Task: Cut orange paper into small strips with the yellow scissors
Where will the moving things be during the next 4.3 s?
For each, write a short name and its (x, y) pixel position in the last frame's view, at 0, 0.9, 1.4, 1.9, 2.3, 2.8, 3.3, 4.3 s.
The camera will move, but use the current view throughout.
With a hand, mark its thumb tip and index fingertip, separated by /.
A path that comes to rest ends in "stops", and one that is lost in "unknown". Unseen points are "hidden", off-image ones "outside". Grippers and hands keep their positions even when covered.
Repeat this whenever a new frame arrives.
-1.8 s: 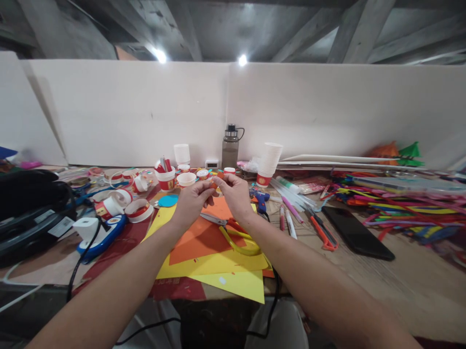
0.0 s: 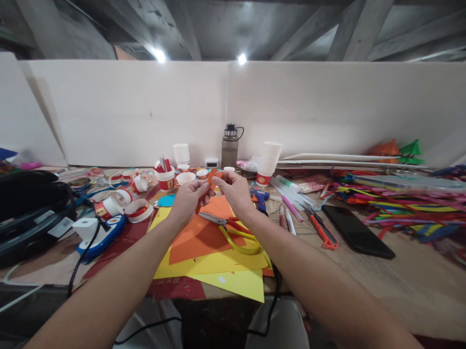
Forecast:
orange paper strip: (212, 180) (213, 181) (213, 181) (213, 182) (214, 184) (211, 189) (210, 189) (195, 187)
left hand: (213, 182)/(211, 191) (215, 185)/(215, 188) (215, 185)/(217, 187) (215, 185)/(217, 189) (214, 188)/(214, 189) (214, 190)/(210, 192) (211, 192)/(208, 194) (197, 185)/(197, 185)
right hand: (214, 177)/(217, 179) (212, 178)/(221, 177) (212, 177)/(218, 181) (213, 176)/(219, 182) (214, 175)/(221, 183) (214, 176)/(219, 184) (215, 177)/(218, 181) (232, 234)/(233, 224)

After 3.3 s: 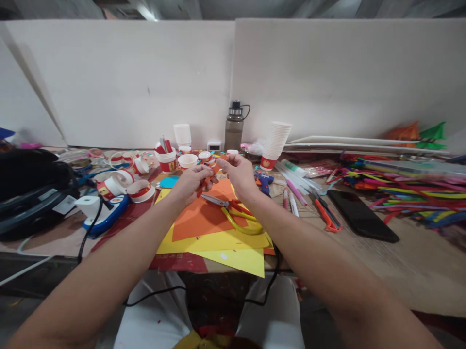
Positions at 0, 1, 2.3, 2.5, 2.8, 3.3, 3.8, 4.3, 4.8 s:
scissors with yellow and red handles: (233, 210) (228, 207) (232, 190) (232, 192) (231, 193) (230, 195) (234, 196) (230, 218) (230, 218)
orange paper strip: (213, 171) (197, 168) (196, 176) (195, 177) (195, 180) (193, 187) (193, 184) (202, 178) (207, 179)
left hand: (214, 173)/(211, 175) (200, 166)/(200, 167) (202, 170)/(204, 171) (202, 172)/(203, 172) (201, 174)/(202, 174) (201, 182)/(201, 180) (200, 176)/(200, 175) (211, 167)/(210, 170) (211, 162)/(211, 170)
right hand: (218, 158)/(222, 162) (235, 215)/(235, 206) (230, 195)/(224, 190) (229, 197)/(223, 192) (228, 198)/(223, 198) (228, 203)/(226, 206) (228, 203)/(228, 209) (218, 182)/(218, 179) (211, 170)/(216, 173)

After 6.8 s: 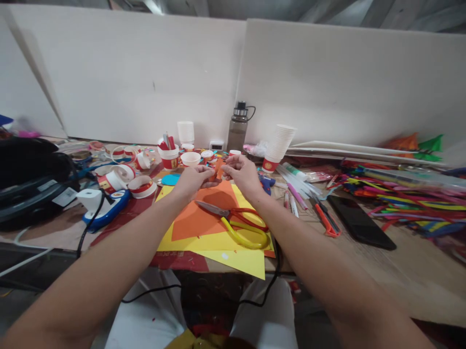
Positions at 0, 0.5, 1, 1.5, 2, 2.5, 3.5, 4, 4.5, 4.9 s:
right hand: (220, 166)/(227, 163) (223, 163)/(227, 160) (223, 162)/(224, 160) (224, 162)/(226, 164) (224, 164)/(228, 167) (223, 164)/(228, 167) (223, 165)/(225, 166) (221, 166)/(225, 168) (228, 164)/(231, 165) (223, 181)/(224, 179)

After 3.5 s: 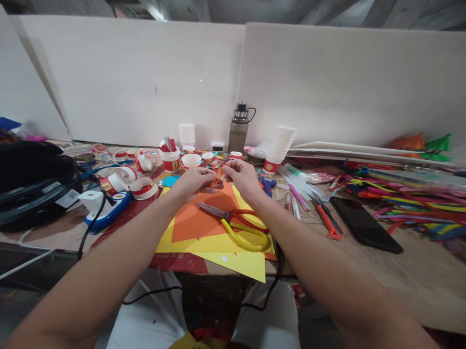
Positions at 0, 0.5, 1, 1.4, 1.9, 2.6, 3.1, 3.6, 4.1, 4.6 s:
scissors with yellow and red handles: (233, 220) (233, 220) (233, 220) (233, 220) (230, 219) (238, 187) (236, 194) (236, 198) (237, 200) (245, 174)
orange paper strip: (219, 174) (219, 175) (214, 172) (210, 168) (206, 162) (204, 159) (211, 166) (211, 172) (205, 187) (211, 177)
left hand: (218, 176)/(218, 178) (217, 177)/(216, 179) (211, 176)/(213, 178) (208, 170)/(209, 170) (206, 166)/(206, 167) (202, 165)/(200, 164) (206, 173)/(208, 173) (206, 178)/(207, 175) (205, 186)/(207, 183) (210, 175)/(210, 176)
right hand: (223, 166)/(226, 168) (221, 168)/(225, 169) (228, 165)/(231, 166) (223, 183)/(224, 181) (242, 232)/(239, 221) (238, 196)/(231, 182) (232, 199)/(226, 196) (233, 203)/(231, 206) (231, 209)/(236, 212) (235, 185)/(234, 176)

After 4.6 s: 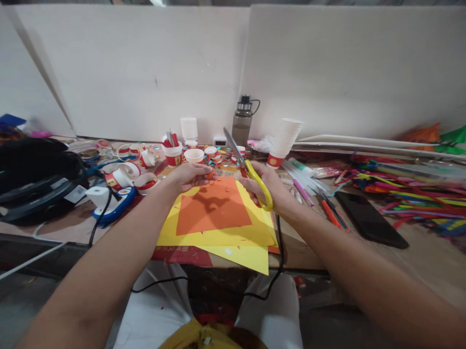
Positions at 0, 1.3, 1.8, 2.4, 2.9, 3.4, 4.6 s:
scissors with yellow and red handles: (248, 169) (244, 166) (239, 174) (236, 176) (236, 177) (236, 178) (242, 170)
orange paper strip: (214, 173) (228, 170) (211, 155) (210, 156) (211, 157) (211, 159) (227, 176)
left hand: (213, 170)/(213, 172) (229, 170)/(225, 175) (212, 152)/(210, 154) (213, 153)/(208, 157) (214, 153)/(210, 157) (214, 154)/(211, 158) (227, 180)/(227, 181)
right hand: (238, 180)/(237, 171) (228, 171)/(236, 157) (226, 178)/(230, 176) (222, 181)/(230, 184) (222, 181)/(230, 184) (223, 180)/(230, 185) (227, 178)/(233, 165)

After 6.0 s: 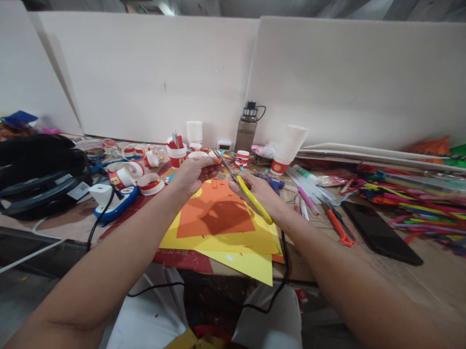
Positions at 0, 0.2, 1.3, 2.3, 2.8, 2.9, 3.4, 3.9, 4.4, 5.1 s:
scissors with yellow and red handles: (242, 185) (242, 184) (244, 182) (242, 186) (243, 186) (243, 186) (244, 184) (251, 173) (259, 174) (251, 174)
orange paper strip: (219, 163) (219, 163) (220, 163) (219, 164) (220, 164) (219, 164) (218, 166) (231, 181) (236, 174) (227, 168)
left hand: (218, 161)/(216, 159) (218, 161)/(216, 160) (215, 159)/(216, 157) (215, 160)/(216, 158) (216, 161)/(215, 158) (216, 161)/(215, 158) (213, 163)/(214, 161) (231, 183)/(231, 183) (235, 169)/(234, 172) (226, 166)/(224, 166)
right hand: (230, 184)/(238, 191) (230, 185)/(237, 191) (230, 182)/(237, 186) (228, 184)/(239, 192) (227, 185)/(238, 192) (227, 184)/(238, 192) (230, 183)/(238, 191) (234, 181)/(241, 169) (238, 173)/(247, 168) (236, 173)/(240, 173)

